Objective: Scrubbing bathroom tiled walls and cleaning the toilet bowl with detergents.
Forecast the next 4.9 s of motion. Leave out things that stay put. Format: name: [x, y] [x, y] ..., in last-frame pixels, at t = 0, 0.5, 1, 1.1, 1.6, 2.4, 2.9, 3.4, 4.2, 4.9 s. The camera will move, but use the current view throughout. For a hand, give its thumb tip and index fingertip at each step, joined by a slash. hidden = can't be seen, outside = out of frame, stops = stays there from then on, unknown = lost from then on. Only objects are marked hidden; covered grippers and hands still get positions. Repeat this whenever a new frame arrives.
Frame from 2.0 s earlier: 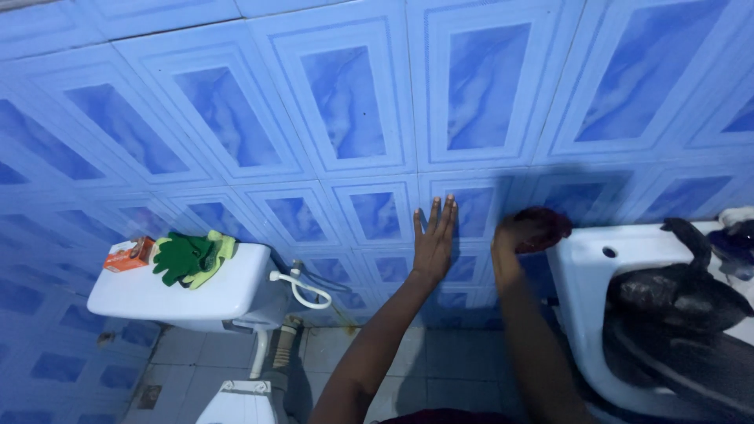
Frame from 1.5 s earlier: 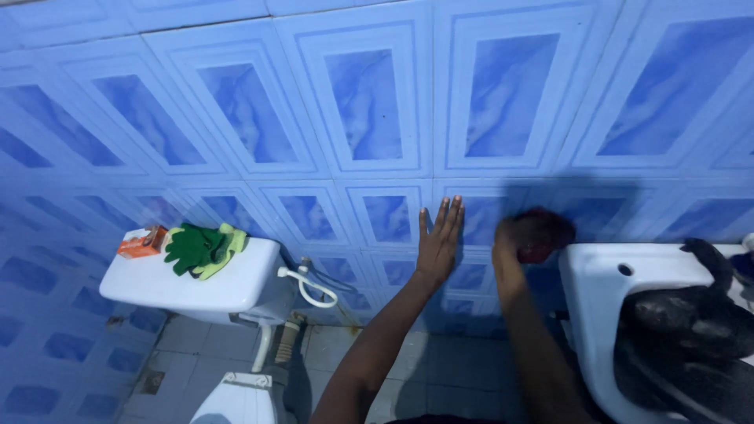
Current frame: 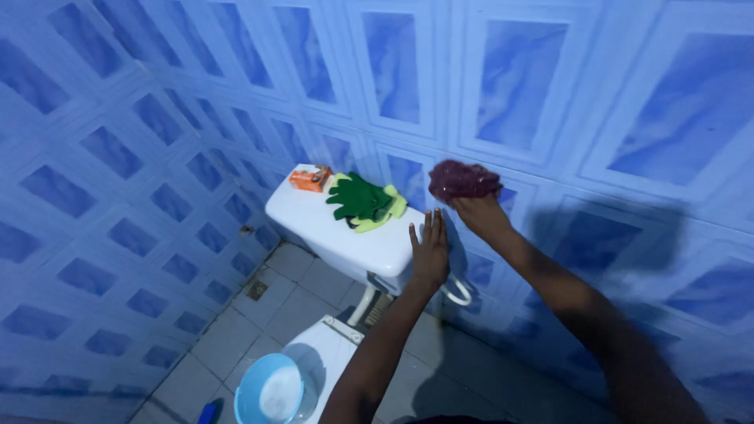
maroon cleaning cloth: [463, 181] [472, 217] [465, 166] [460, 194] [541, 286] [521, 240] [616, 307] [577, 222] [727, 249] [546, 212]
left hand: [440, 250]/[440, 217] [431, 244]/[430, 212] [418, 239]/[419, 208] [417, 244]/[418, 211] [450, 256]/[459, 222] [476, 271]/[485, 235] [496, 282]/[512, 246] [510, 266]/[519, 228] [533, 248]/[557, 210] [483, 238]/[484, 200]
right hand: [459, 208]/[451, 196] [474, 234]/[467, 224] [457, 210]/[453, 190] [456, 211]/[453, 190] [527, 277]/[522, 261] [513, 255]/[510, 238] [594, 291]/[589, 271] [563, 245]/[559, 232] [687, 254]/[678, 232] [541, 233]/[528, 219]

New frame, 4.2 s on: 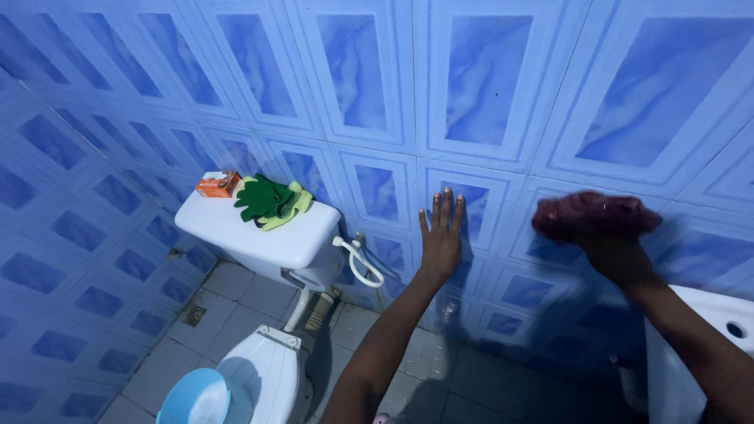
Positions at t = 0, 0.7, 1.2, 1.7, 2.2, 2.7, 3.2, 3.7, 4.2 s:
maroon cleaning cloth: [595, 218] [452, 199] [600, 103] [508, 189] [541, 143] [611, 37] outside [531, 128] [607, 18]
left hand: [444, 234]/[458, 197] [399, 229]/[395, 193] [426, 217]/[425, 177] [440, 217]/[433, 173] [486, 206]/[483, 152] [493, 156]/[499, 90] [467, 140]/[500, 94] [458, 148]/[480, 107] [456, 168]/[475, 118]
right hand: [567, 226]/[558, 207] [449, 220]/[437, 208] [563, 144]/[543, 108] [494, 212]/[485, 205] [531, 174]/[502, 139] [593, 65]/[574, 24] [576, 51]/outside [521, 161]/[509, 134] [574, 72]/[567, 40]

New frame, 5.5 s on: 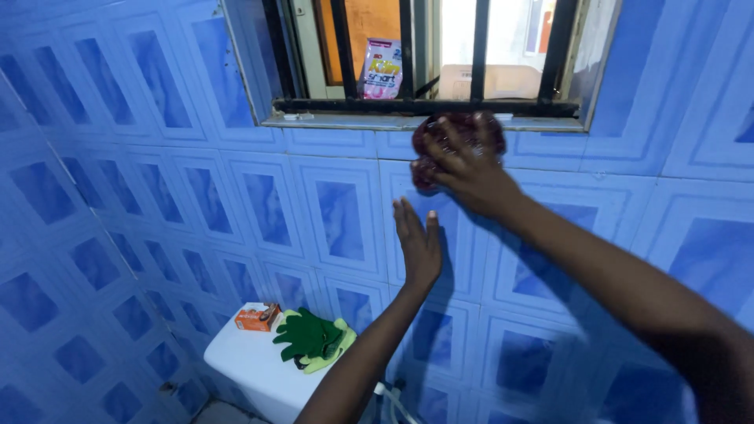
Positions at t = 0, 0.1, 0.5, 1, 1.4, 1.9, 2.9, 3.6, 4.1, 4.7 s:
maroon cleaning cloth: [455, 146] [431, 159] [446, 250] [566, 187] [599, 229] [728, 193] outside outside outside outside
left hand: [434, 216]/[403, 199] [423, 217]/[394, 206] [436, 235]/[399, 204] [527, 238]/[490, 185] [560, 257]/[558, 178] [549, 226]/[605, 186] [616, 279]/[639, 195] [652, 188]/[691, 48] [623, 134]/[602, 4] [550, 154]/[571, 34]
right hand: [444, 186]/[431, 174] [420, 199]/[405, 183] [444, 282]/[432, 270] [560, 222]/[544, 212] [602, 262]/[570, 248] [720, 230]/[679, 216] outside/[721, 238] outside/[741, 20] [621, 43]/outside outside

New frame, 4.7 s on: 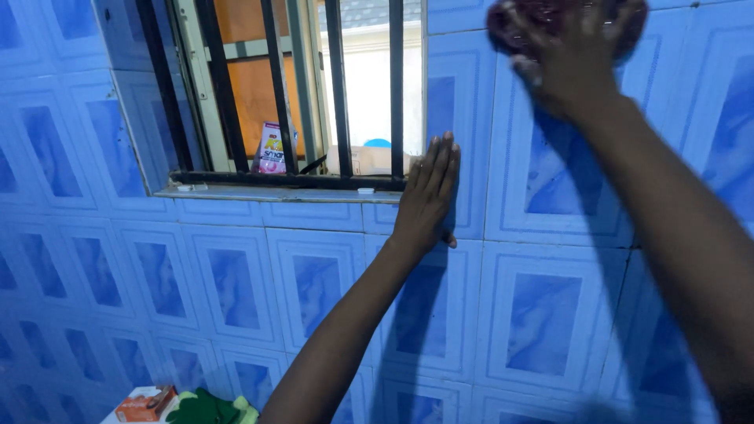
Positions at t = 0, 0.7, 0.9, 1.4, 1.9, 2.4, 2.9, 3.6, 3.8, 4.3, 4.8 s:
maroon cleaning cloth: [563, 24] [590, 206] [660, 100] [517, 144] [527, 179] [412, 227] [332, 284] [297, 212] [230, 231] [338, 298] [287, 246]
left hand: [457, 242]/[453, 149] [467, 228]/[478, 174] [476, 206]/[509, 174] [492, 269]/[459, 183] [415, 321]/[394, 238] [374, 306]/[342, 233] [300, 299]/[268, 227] [279, 307]/[227, 243] [260, 307]/[212, 262] [239, 306]/[237, 256] [247, 320]/[252, 274]
right hand: [510, 71]/[507, 23] [588, 244]/[556, 236] [615, 149]/[601, 121] [490, 195]/[472, 170] [503, 230]/[489, 210] [387, 255]/[373, 236] [325, 309]/[311, 293] [280, 232]/[263, 211] [216, 258]/[206, 238] [327, 317]/[316, 308] [277, 272]/[265, 256]

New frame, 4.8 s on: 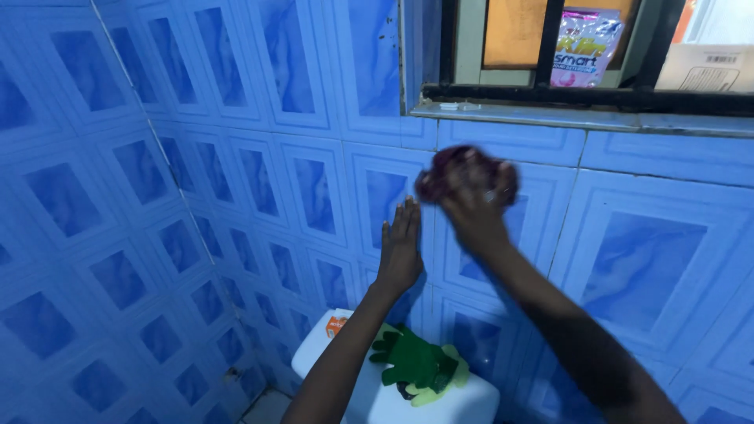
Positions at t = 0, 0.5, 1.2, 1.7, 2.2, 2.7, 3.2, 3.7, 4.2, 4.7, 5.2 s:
maroon cleaning cloth: [468, 178] [543, 319] [524, 228] [572, 368] outside [715, 341] outside outside outside hidden hidden
left hand: [407, 250]/[414, 204] [427, 263]/[441, 220] [439, 274]/[451, 232] [479, 295]/[481, 248] [569, 275]/[556, 224] [655, 304]/[655, 242] [751, 298]/outside outside outside outside outside
right hand: [453, 206]/[440, 186] [532, 333]/[521, 316] [506, 253]/[490, 237] [561, 378]/[547, 358] [678, 211]/[671, 183] [703, 369]/[677, 350] outside outside outside unknown

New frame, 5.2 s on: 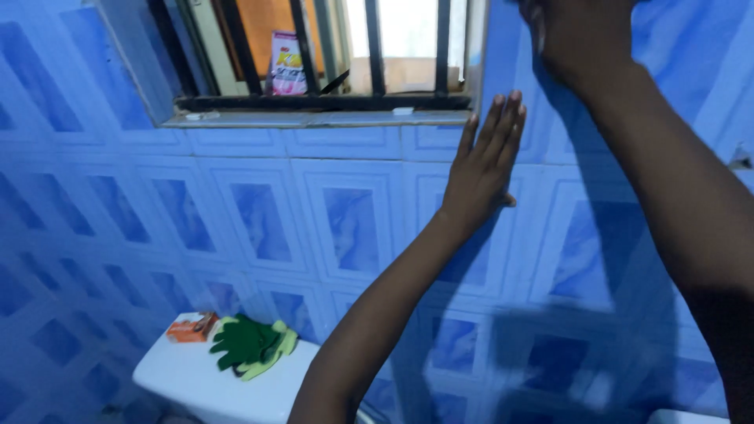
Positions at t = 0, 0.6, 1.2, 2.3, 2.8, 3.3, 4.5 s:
maroon cleaning cloth: hidden [470, 180] [368, 186] hidden hidden hidden outside
left hand: [509, 208]/[518, 108] [418, 269]/[407, 202] [340, 276]/[307, 221] unknown

